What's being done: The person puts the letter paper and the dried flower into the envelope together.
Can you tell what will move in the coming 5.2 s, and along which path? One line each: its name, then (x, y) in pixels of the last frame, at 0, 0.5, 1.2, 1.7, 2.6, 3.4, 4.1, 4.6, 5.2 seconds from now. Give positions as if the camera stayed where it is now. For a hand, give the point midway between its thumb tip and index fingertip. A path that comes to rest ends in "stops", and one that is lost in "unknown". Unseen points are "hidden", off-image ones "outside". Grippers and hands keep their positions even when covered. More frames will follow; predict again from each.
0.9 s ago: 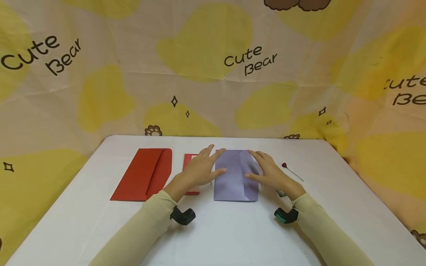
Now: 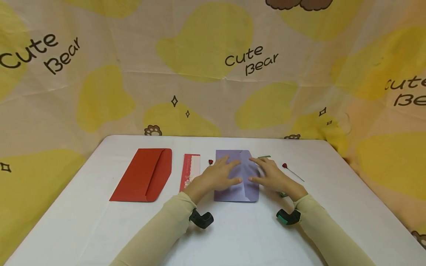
left hand: (239, 171) (244, 177) (243, 180) (244, 184) (242, 181) (241, 178) stops

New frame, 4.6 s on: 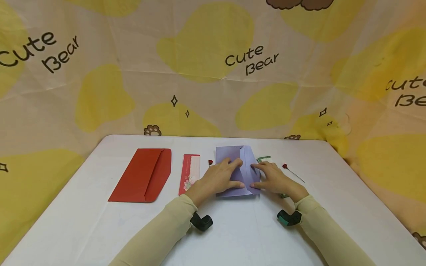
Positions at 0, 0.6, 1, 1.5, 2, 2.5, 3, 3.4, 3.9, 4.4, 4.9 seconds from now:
right hand: (249, 175) (249, 174) (250, 172) (256, 166) (262, 163) (267, 165) (272, 167) (274, 169) (274, 173) (275, 168) (274, 167)

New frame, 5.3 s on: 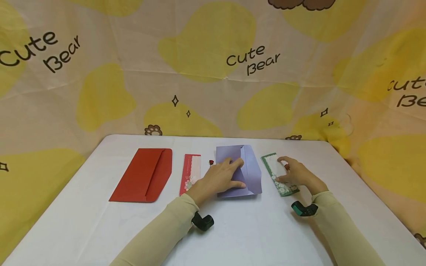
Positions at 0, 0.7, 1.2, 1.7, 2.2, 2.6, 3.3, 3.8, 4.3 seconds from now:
green floral folded letter paper: (279, 174) (279, 175) (279, 175) (279, 173) (278, 170) (278, 166) (274, 165) (271, 163) (267, 162)
right hand: (275, 171) (275, 172) (276, 171) (276, 167) (277, 164) (277, 161) (274, 159) (270, 157) (267, 156)

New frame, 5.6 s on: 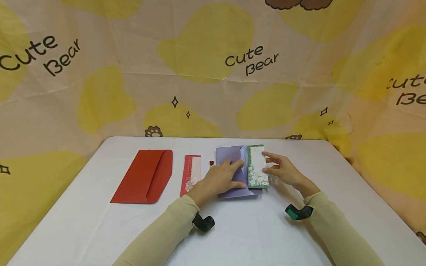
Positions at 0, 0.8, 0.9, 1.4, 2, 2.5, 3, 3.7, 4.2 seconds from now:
green floral folded letter paper: (258, 166) (254, 168) (253, 169) (253, 169) (250, 170) (248, 170) stops
right hand: (260, 161) (256, 164) (256, 164) (256, 165) (251, 165) (249, 165) (246, 166) (243, 166) (241, 167)

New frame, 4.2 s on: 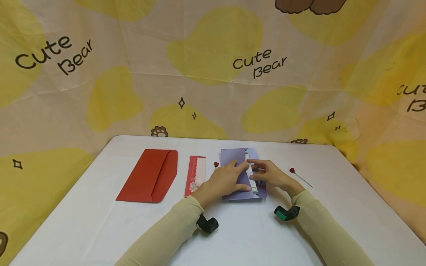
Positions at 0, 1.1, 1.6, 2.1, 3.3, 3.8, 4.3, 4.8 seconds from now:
right hand: (246, 170) (245, 170) (244, 170) (244, 172) (245, 171) (250, 165) (256, 163) (264, 160)

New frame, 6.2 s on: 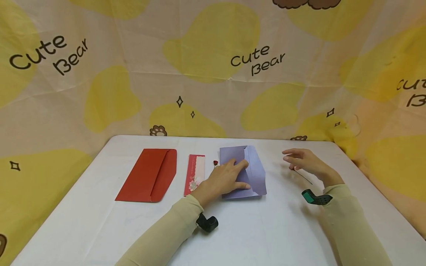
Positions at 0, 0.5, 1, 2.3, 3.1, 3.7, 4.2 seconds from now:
right hand: (281, 156) (287, 157) (294, 160) (295, 174) stops

